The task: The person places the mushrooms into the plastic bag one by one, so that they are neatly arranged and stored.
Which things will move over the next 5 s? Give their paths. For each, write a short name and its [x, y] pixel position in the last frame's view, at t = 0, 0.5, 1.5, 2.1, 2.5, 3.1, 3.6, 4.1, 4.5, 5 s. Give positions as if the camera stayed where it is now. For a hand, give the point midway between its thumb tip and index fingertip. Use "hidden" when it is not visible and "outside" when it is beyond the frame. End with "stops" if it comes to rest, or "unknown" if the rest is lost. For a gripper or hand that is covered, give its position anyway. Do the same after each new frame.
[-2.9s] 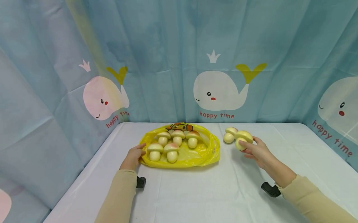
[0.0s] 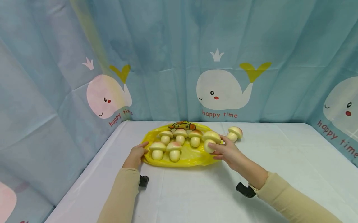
cream toy mushroom: [210, 141] [202, 141] [192, 150] stops
right hand: [209, 140] [201, 140] [190, 149] [189, 151] [191, 151] [204, 149] [217, 144] [232, 138] [237, 135] [236, 132]

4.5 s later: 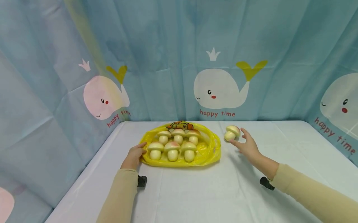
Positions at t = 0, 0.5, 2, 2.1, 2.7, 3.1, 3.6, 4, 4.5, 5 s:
cream toy mushroom with pink-tinged cap: [232, 133] [232, 133] [233, 134] [232, 134] [231, 134] [227, 136] [218, 138] [207, 140] [204, 146] [203, 148]
right hand: [234, 134] [233, 130] [231, 132] [231, 132] [228, 133] [225, 133] [215, 135] [204, 137] [201, 144] [200, 145]

